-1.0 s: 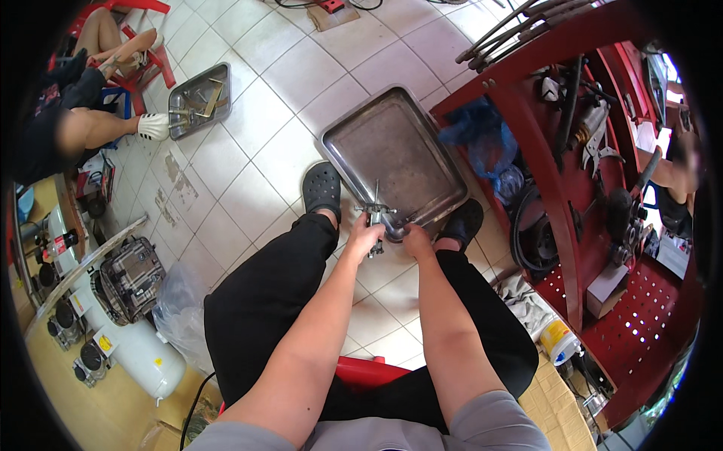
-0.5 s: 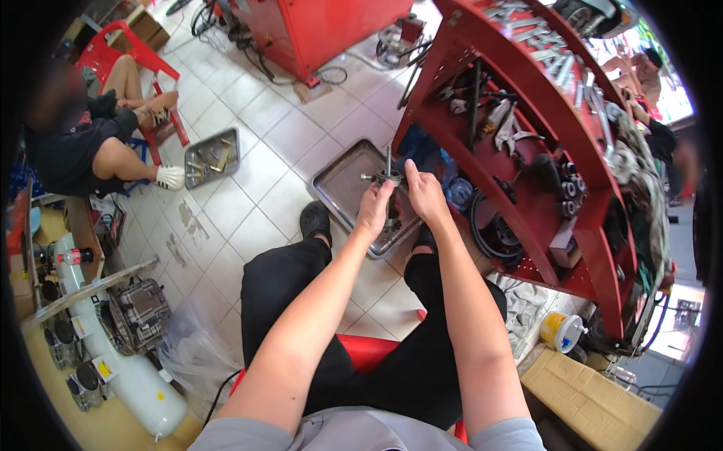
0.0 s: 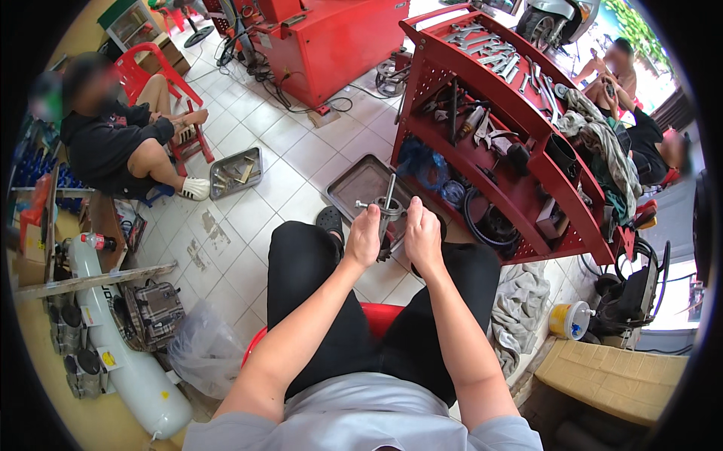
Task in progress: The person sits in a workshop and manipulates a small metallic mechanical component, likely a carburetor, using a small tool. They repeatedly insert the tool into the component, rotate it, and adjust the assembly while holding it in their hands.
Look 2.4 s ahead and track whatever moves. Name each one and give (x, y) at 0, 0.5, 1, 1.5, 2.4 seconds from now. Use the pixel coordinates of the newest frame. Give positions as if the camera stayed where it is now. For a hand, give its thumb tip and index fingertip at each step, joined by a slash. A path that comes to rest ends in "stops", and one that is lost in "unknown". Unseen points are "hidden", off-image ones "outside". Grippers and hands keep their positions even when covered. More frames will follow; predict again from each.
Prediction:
left hand: (371, 203)/(391, 220) (384, 234)/(388, 205) (365, 227)/(391, 212) (365, 222)/(392, 219) (357, 213)/(382, 218)
right hand: (417, 196)/(409, 220) (413, 203)/(406, 230) (412, 209)/(410, 227) (409, 211)/(409, 228) (405, 216)/(405, 224)

